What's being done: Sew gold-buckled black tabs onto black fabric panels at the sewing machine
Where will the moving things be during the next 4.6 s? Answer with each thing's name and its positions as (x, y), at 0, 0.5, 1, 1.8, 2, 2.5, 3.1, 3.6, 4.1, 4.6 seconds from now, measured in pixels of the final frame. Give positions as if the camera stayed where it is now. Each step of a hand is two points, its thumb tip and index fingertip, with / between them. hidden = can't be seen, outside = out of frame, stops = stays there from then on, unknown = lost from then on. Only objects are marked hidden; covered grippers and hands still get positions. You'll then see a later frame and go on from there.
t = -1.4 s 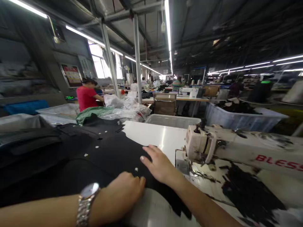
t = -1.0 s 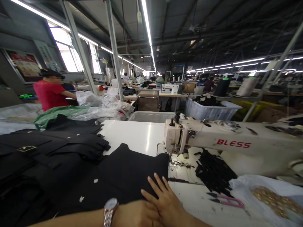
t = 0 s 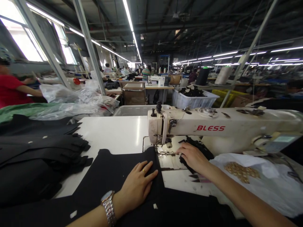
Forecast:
black fabric panel: (124, 197) (124, 191) stops
small black tab: hidden (181, 154) (165, 168) (165, 167) (165, 168) (162, 166) (162, 167) (160, 170) (161, 166) (160, 170)
gold buckle: hidden hidden hidden hidden (217, 170) (164, 163) (164, 165) (162, 169) (163, 165) (159, 170)
left hand: (150, 181)/(159, 172) (161, 171)/(164, 172) (164, 170)/(166, 172) (165, 170)/(165, 170) (165, 168)/(164, 170) (161, 166)/(161, 172) (161, 167)/(161, 172) (162, 168)/(157, 165) (160, 166)/(163, 166) (161, 173)/(156, 175)
right hand: (180, 154)/(175, 156) (182, 155)/(181, 157) (197, 163)/(198, 170) (229, 169)/(229, 170) (215, 168)/(216, 171) (166, 165)/(165, 167) (165, 168)/(167, 170) (161, 173)/(163, 169) (163, 165)/(164, 166) (161, 170)/(162, 172)

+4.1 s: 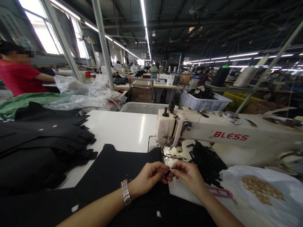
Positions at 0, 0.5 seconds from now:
gold buckle: (170, 170) (166, 175)
left hand: (168, 171)/(170, 172) (169, 179)/(163, 180)
right hand: (171, 171)/(171, 171) (168, 175)/(169, 177)

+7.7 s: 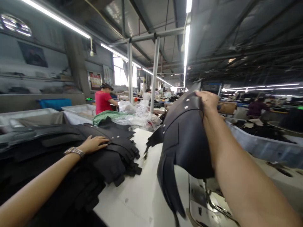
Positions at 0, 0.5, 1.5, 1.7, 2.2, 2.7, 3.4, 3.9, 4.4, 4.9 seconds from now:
black fabric panel: (92, 144) (94, 144) (163, 212) (174, 221) outside (190, 226) stops
left hand: (106, 145)/(108, 141) (102, 143)/(103, 144) outside outside/(203, 208) outside outside outside outside outside outside/(230, 225)

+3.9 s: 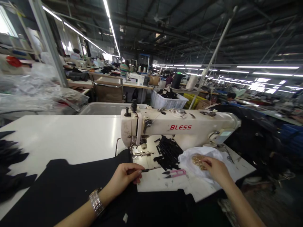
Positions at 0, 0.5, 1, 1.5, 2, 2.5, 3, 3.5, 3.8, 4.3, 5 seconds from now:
small black tab: (145, 170) (144, 171) (140, 163) (138, 163) (138, 164) (140, 163) (139, 167) (139, 172) (138, 170) stops
gold buckle: hidden hidden (153, 161) (142, 162) (142, 163) (139, 164) (141, 168) (140, 172) (138, 171) (136, 169) (139, 169)
left hand: (144, 172)/(145, 171) (144, 170)/(144, 171) (138, 164)/(139, 162) (136, 164)/(136, 163) (136, 165)/(136, 163) (138, 164)/(136, 164) (136, 169)/(141, 168) (137, 175)/(132, 173) (139, 170)/(132, 172) (137, 170)/(130, 167) (139, 172)/(134, 166)
right hand: (204, 162)/(201, 162) (194, 157)/(193, 161) (153, 161)/(153, 161) (143, 161)/(143, 161) (143, 162)/(142, 164) (142, 162)/(142, 163) (142, 165)/(145, 166) (138, 170)/(137, 174) (137, 169)/(137, 172) (138, 172)/(139, 171) (138, 170)/(139, 171)

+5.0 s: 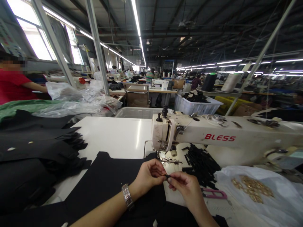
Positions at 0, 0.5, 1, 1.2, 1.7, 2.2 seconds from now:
black fabric panel: (124, 200) (124, 200) (124, 200) (124, 200) (130, 188) (135, 185)
small black tab: (167, 177) (168, 178) (169, 179) (169, 179) (158, 162) (157, 162)
left hand: (169, 180)/(163, 172) (169, 182)/(168, 181) (169, 182)/(173, 180) (167, 181)/(172, 181) (158, 166)/(159, 169) (155, 168)/(157, 168)
right hand: (168, 178)/(168, 179) (168, 179)/(169, 183) (171, 176)/(176, 187) (171, 175)/(175, 185) unknown

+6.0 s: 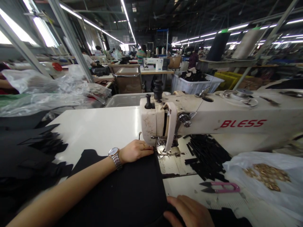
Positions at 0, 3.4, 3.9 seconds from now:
left hand: (150, 153)/(154, 153) outside outside

